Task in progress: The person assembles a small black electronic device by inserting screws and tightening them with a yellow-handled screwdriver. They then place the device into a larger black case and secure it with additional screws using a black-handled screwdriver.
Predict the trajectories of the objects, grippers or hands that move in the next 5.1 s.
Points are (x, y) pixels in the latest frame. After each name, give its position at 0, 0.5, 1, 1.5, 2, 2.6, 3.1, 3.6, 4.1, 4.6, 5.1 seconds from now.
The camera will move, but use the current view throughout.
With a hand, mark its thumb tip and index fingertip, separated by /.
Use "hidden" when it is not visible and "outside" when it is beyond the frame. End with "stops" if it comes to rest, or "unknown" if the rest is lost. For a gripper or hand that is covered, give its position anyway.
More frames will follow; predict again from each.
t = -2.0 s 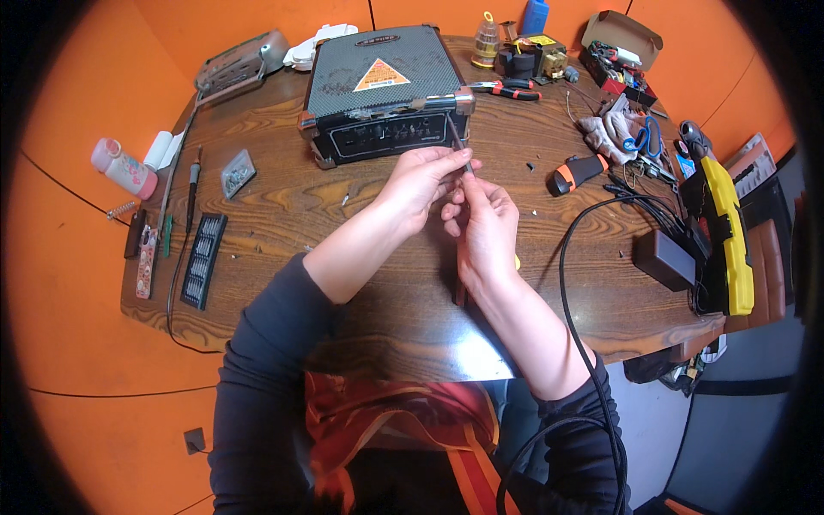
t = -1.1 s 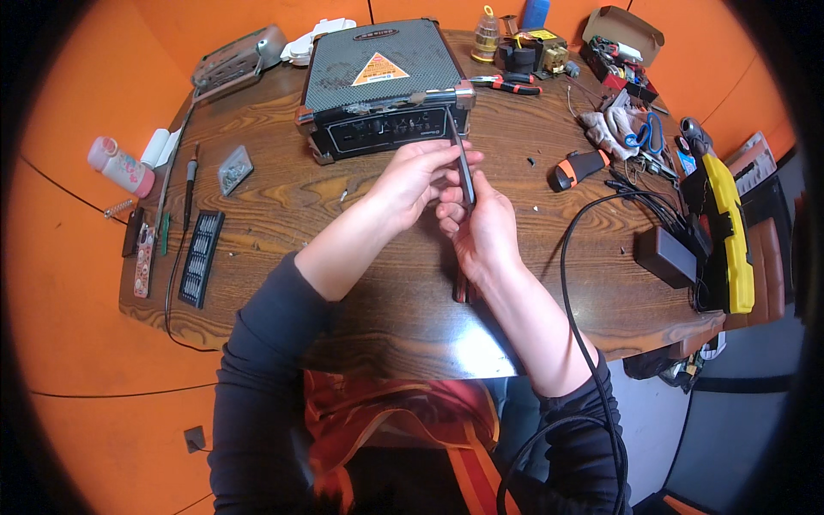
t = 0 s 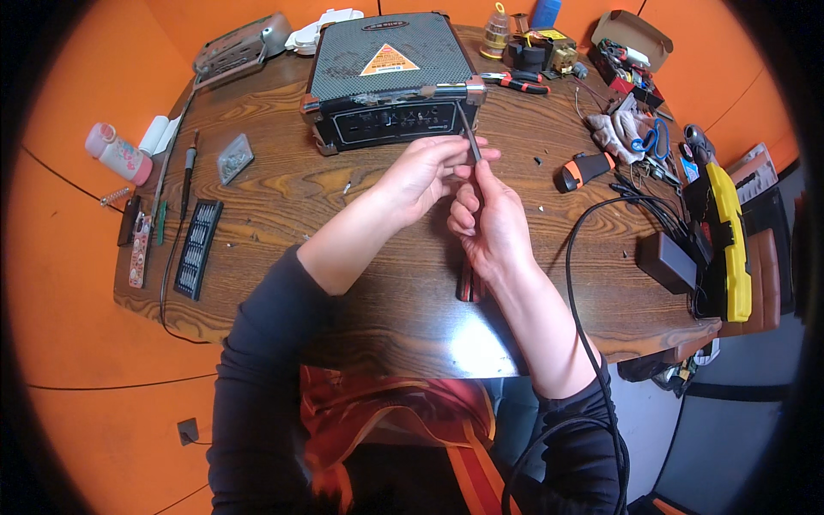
gray precision screwdriver: (474, 147) (467, 157) (465, 149) (476, 150) (470, 148) (478, 138) (475, 140) (433, 150) (424, 159) (373, 194) (363, 206)
left hand: (471, 140)/(483, 142) (466, 138)/(475, 146) (466, 140)/(476, 152) (469, 131)/(485, 143) (468, 133)/(475, 141) (403, 95)/(395, 79) (375, 91)/(385, 69) (219, 189)/(217, 179) (252, 215)/(247, 211) (300, 197)/(279, 186) (313, 207)/(300, 200)
right hand: (486, 160)/(463, 169) (477, 158)/(459, 176) (471, 160)/(454, 174) (485, 152)/(464, 162) (470, 158)/(462, 171) (492, 141)/(465, 143) (485, 158)/(496, 165) (457, 169)/(459, 176) (446, 177)/(449, 177) (411, 211)/(399, 187) (413, 220)/(392, 198)

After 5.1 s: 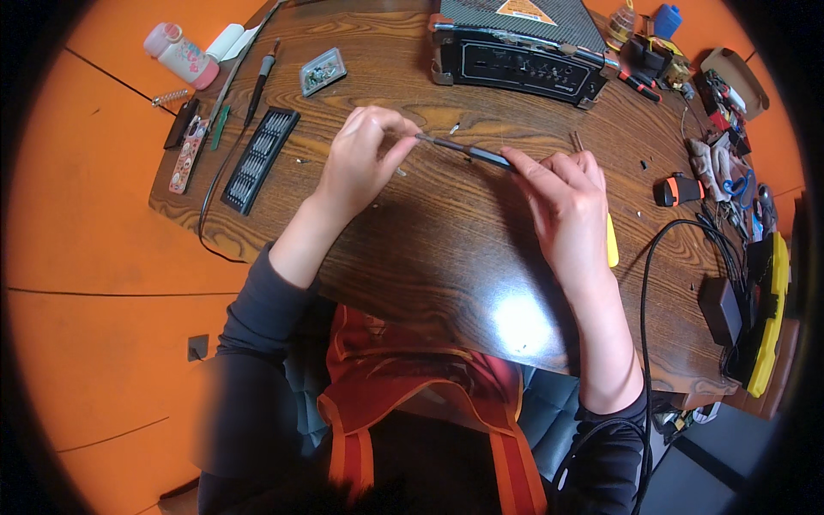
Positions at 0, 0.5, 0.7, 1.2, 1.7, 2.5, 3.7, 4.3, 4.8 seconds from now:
gray precision screwdriver: (476, 153) (463, 180) (458, 171) (486, 114) (473, 103) (480, 103) (474, 109) (475, 110) (469, 109)
small dark screw: (418, 136) (443, 102) (453, 89) (477, 59) (467, 50) stops
left hand: (414, 140)/(402, 128) (412, 156)/(431, 134) (408, 137)/(432, 114) (466, 67)/(475, 87) (478, 69)/(485, 79) (475, 85)/(492, 101) (473, 92)/(494, 102) (474, 95)/(487, 105) (476, 98)/(489, 111)
right hand: (526, 185)/(512, 154) (491, 210)/(494, 228) (491, 198)/(481, 224) (484, 143)/(477, 160) unknown

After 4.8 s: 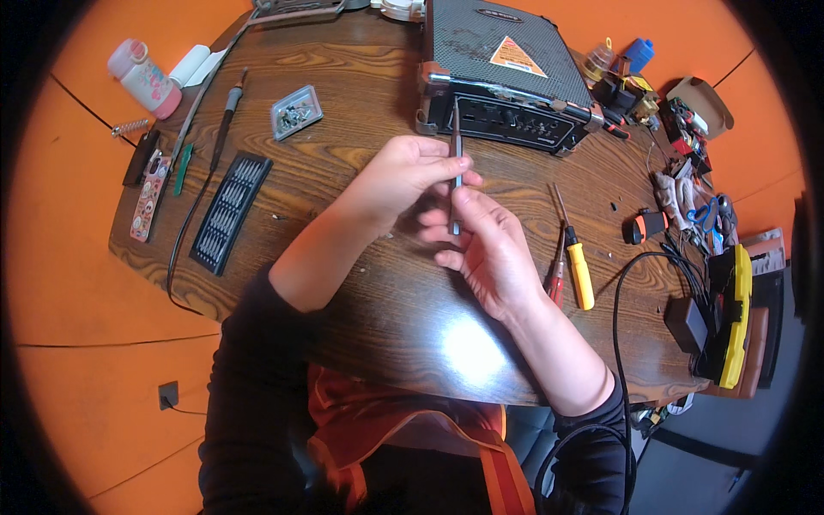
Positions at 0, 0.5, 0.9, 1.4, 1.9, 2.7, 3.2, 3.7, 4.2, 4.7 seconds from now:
gray precision screwdriver: (457, 166) (464, 165) (463, 164) (462, 162) (475, 206) (482, 185) (458, 220) (445, 229) (459, 219) (509, 202)
small dark screw: hidden hidden hidden hidden hidden hidden (377, 189) (386, 211) (453, 172) (514, 140)
left hand: (465, 155)/(474, 165) (464, 159)/(473, 162) (458, 147)/(474, 159) (457, 151)/(469, 156) (300, 134)/(305, 121) (325, 196)/(324, 189) (373, 193)/(361, 184) (373, 221)/(377, 213) (432, 166)/(435, 162) (468, 194)/(491, 189)
right hand: (466, 193)/(438, 199) (471, 191)/(439, 190) (477, 188)/(445, 191) (471, 193)/(448, 192) (497, 220)/(465, 224) (484, 248)/(480, 230) (500, 245)/(487, 220) (506, 263)/(489, 231) (476, 274)/(474, 269) (504, 220)/(498, 233)

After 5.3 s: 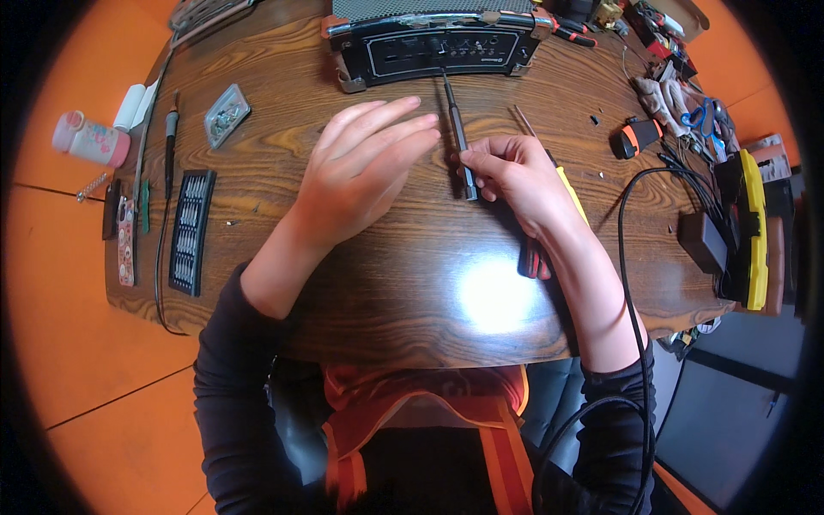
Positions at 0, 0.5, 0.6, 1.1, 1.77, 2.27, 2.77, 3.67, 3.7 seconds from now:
left hand: (405, 148)/(432, 131) (406, 142)/(424, 117) (425, 119)/(424, 102) (472, 96)/(475, 104) (469, 104)/(457, 101) (472, 108)/(462, 112) (471, 114)/(468, 114) (470, 104)/(462, 106) (470, 103)/(456, 104)
right hand: (459, 153)/(459, 168) (461, 150)/(457, 164) (463, 144)/(455, 158) (468, 144)/(460, 148) (476, 146)/(458, 154) (469, 151)/(452, 158) (476, 151)/(454, 162) (487, 144)/(460, 158) (483, 145)/(459, 160)

